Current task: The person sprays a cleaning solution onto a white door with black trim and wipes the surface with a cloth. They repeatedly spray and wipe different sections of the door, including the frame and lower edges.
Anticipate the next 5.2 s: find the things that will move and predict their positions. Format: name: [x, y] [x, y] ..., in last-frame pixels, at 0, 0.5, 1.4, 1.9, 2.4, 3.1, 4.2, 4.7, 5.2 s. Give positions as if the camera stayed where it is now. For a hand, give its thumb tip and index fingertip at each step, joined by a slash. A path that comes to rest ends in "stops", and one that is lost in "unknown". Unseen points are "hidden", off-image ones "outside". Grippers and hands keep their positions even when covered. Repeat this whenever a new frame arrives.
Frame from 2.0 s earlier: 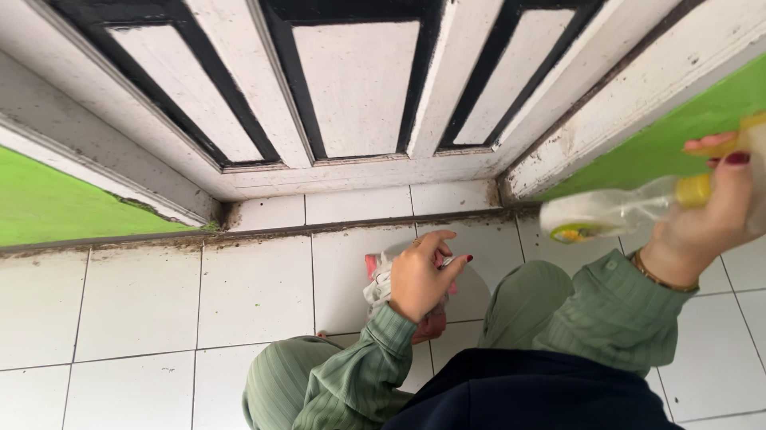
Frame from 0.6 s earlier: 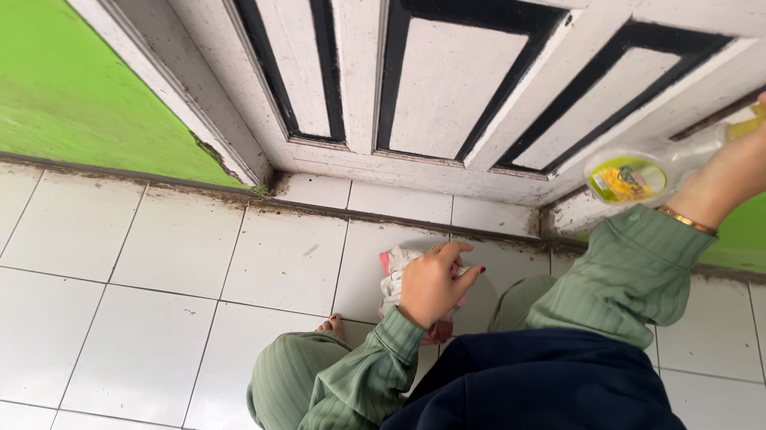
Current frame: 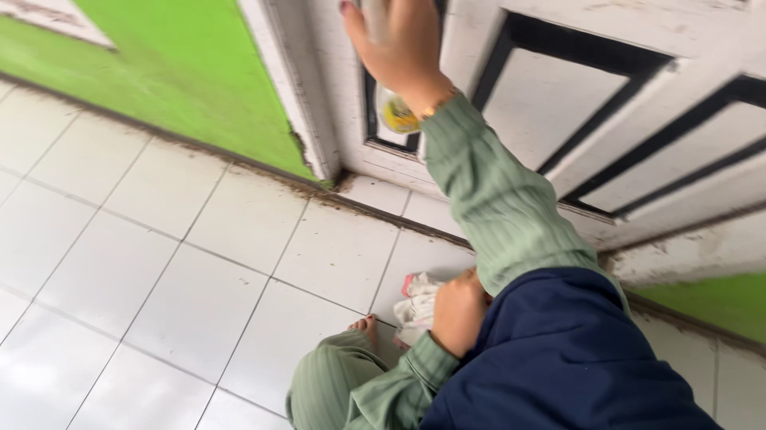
clear spray bottle with yellow nozzle: [390, 81] [410, 138] [442, 227] [401, 201] hidden hidden hidden hidden hidden
pink and white cloth: [418, 306] [403, 324] [388, 283] [352, 265] hidden outside hidden hidden hidden
left hand: [495, 292]/[488, 284] [477, 301]/[473, 298] [464, 272]/[446, 241] [410, 266]/[408, 241] unknown

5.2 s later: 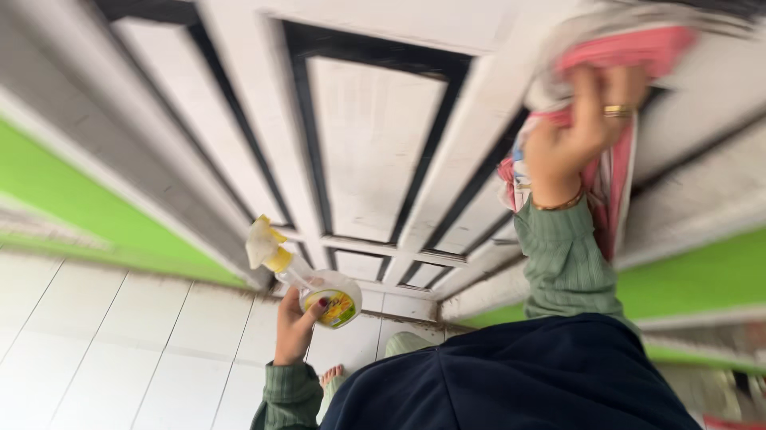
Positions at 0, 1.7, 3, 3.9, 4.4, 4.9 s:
clear spray bottle with yellow nozzle: [305, 279] [24, 128] [56, 199] [108, 293] [131, 285] [125, 296]
pink and white cloth: [592, 102] [194, 74] [104, 106] [219, 234] [184, 197] [108, 115]
left hand: [321, 303]/[319, 281] [52, 143]/[30, 119] [84, 206]/[60, 177] [119, 293]/[122, 278] [141, 287]/[142, 271] [136, 300]/[136, 286]
right hand: [571, 101]/[582, 61] [47, 26]/outside [56, 9]/outside [215, 233]/[212, 211] [169, 198]/[184, 166] [55, 1]/outside

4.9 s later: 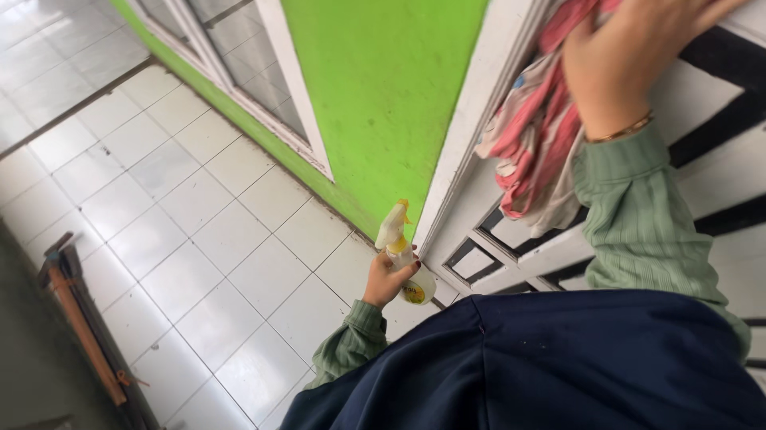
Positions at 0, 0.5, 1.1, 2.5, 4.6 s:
clear spray bottle with yellow nozzle: [405, 257] [402, 260] [407, 259] [410, 283] [372, 275]
pink and white cloth: [545, 125] [527, 132] [473, 227] [501, 270] hidden
left hand: [415, 267]/[412, 252] [414, 266]/[413, 253] [421, 265]/[419, 255] [425, 287]/[415, 280] [382, 290]/[379, 282]
right hand: [596, 19]/outside [533, 110]/[547, 79] [472, 216]/[470, 203] [496, 261]/[493, 255] unknown

